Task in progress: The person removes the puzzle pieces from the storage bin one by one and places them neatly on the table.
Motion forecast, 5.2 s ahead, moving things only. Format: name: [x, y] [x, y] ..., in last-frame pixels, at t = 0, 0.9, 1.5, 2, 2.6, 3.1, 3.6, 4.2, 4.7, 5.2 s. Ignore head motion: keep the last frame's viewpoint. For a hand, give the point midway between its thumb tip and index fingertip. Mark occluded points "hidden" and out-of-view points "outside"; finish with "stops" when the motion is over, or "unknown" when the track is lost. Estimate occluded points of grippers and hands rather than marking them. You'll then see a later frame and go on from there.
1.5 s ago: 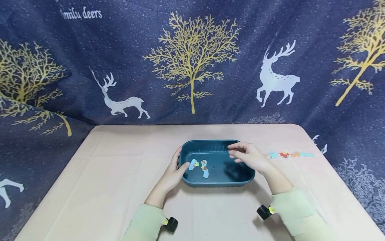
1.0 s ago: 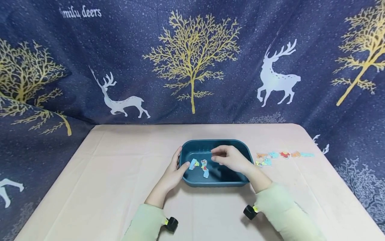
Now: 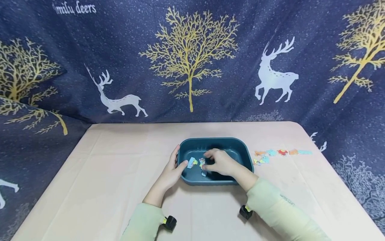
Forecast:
light blue puzzle piece with red markings: [203, 167] [206, 168] [208, 162] [213, 158] [225, 152] [236, 150] [246, 150] [259, 151] [267, 150] [274, 152]
right hand: [202, 162] [204, 161] [210, 155] [217, 151] [232, 145] [244, 144] [255, 146] [267, 148] [277, 147] [283, 149]

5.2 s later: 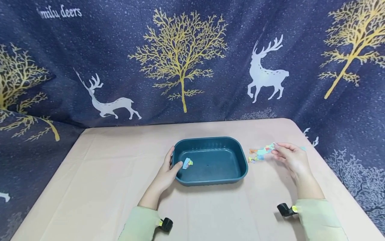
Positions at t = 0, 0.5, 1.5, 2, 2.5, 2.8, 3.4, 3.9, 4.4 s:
light blue puzzle piece with red markings: [266, 149] [272, 151] [276, 155] [272, 157] stops
right hand: [276, 146] [282, 148] [284, 153] [288, 153] [289, 150] [282, 147] [255, 139] [226, 143] [198, 153]

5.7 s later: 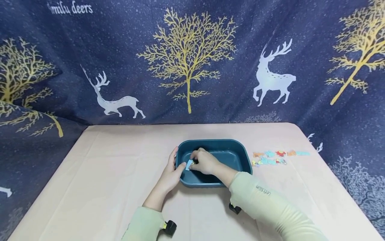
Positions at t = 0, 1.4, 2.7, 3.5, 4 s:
light blue puzzle piece with yellow tab: [190, 164] [198, 160] [238, 150] [280, 151] [291, 158]
right hand: [188, 164] [199, 156] [243, 147] [285, 150] [298, 156]

